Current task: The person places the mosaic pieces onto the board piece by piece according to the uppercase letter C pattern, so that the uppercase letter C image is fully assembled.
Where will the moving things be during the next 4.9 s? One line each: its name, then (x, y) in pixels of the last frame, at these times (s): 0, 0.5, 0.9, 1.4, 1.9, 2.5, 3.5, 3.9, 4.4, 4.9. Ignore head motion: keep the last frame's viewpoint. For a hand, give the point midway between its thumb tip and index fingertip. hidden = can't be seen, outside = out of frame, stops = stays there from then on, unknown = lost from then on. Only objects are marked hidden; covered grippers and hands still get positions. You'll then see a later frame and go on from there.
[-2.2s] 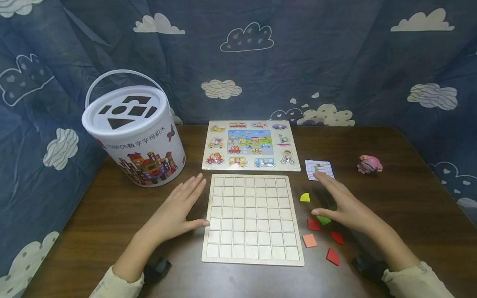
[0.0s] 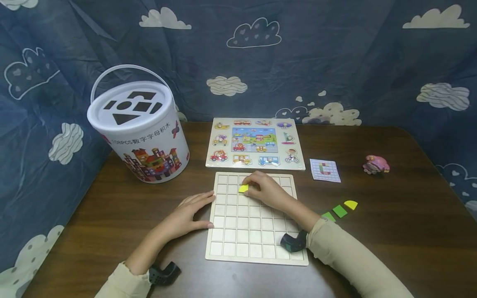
red square tile: (318, 224) (318, 224) (318, 224) (318, 224) (318, 224) (317, 224) (271, 182) (257, 185) (255, 189) (254, 189)
right hand: (250, 188) (249, 189) (250, 189) (270, 180) (314, 202) (321, 225) (277, 183) (262, 184) (262, 187) (269, 185)

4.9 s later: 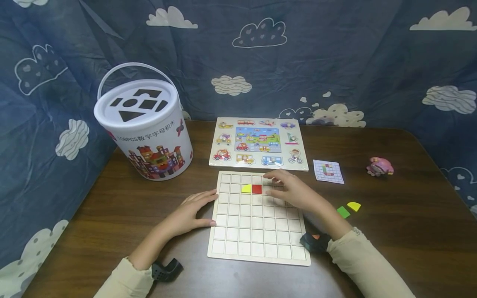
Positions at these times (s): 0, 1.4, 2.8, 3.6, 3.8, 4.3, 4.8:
yellow quarter-circle tile: (354, 206) (353, 209) (274, 179) (267, 190) stops
right hand: (272, 184) (355, 208) (279, 180) (273, 190) (273, 190) (309, 188) (342, 209)

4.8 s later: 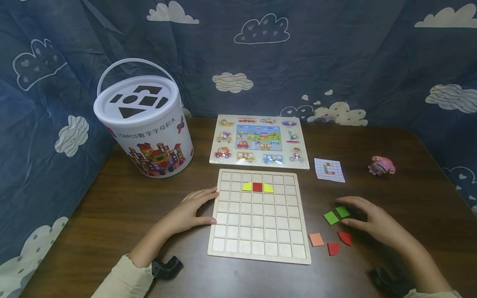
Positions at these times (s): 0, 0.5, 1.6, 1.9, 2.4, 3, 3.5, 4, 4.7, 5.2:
green square tile: (343, 212) (342, 212) (258, 178) (249, 192) (248, 196) stops
green square tile: (331, 218) (331, 218) (331, 218) (331, 218) (331, 218) (331, 218) (331, 218) (331, 218) (324, 212) (284, 207)
right hand: (343, 208) (346, 211) (264, 179) (255, 192) (254, 196) (264, 184) (311, 192) (331, 213) (327, 211) (288, 208)

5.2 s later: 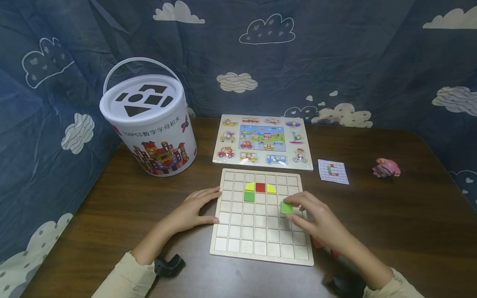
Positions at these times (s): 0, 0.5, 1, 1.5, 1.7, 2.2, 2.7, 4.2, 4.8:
green square tile: (287, 208) (257, 210) (250, 207) stops
red quarter-circle tile: hidden hidden hidden hidden hidden hidden (336, 251) (257, 221) (250, 219)
right hand: (291, 209) (262, 210) (255, 207) (258, 207) (271, 204) (316, 226) (337, 249) (263, 222) (255, 218)

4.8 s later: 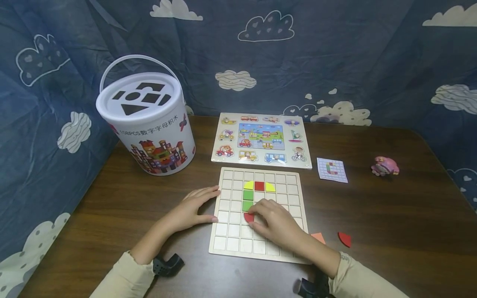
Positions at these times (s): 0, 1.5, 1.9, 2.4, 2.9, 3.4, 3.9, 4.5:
orange square tile: (318, 238) (318, 238) (318, 240) (301, 224) (267, 218) (261, 219) stops
right hand: (254, 217) (315, 235) (319, 239) (303, 223) (271, 218) (266, 218) (277, 215) (335, 225)

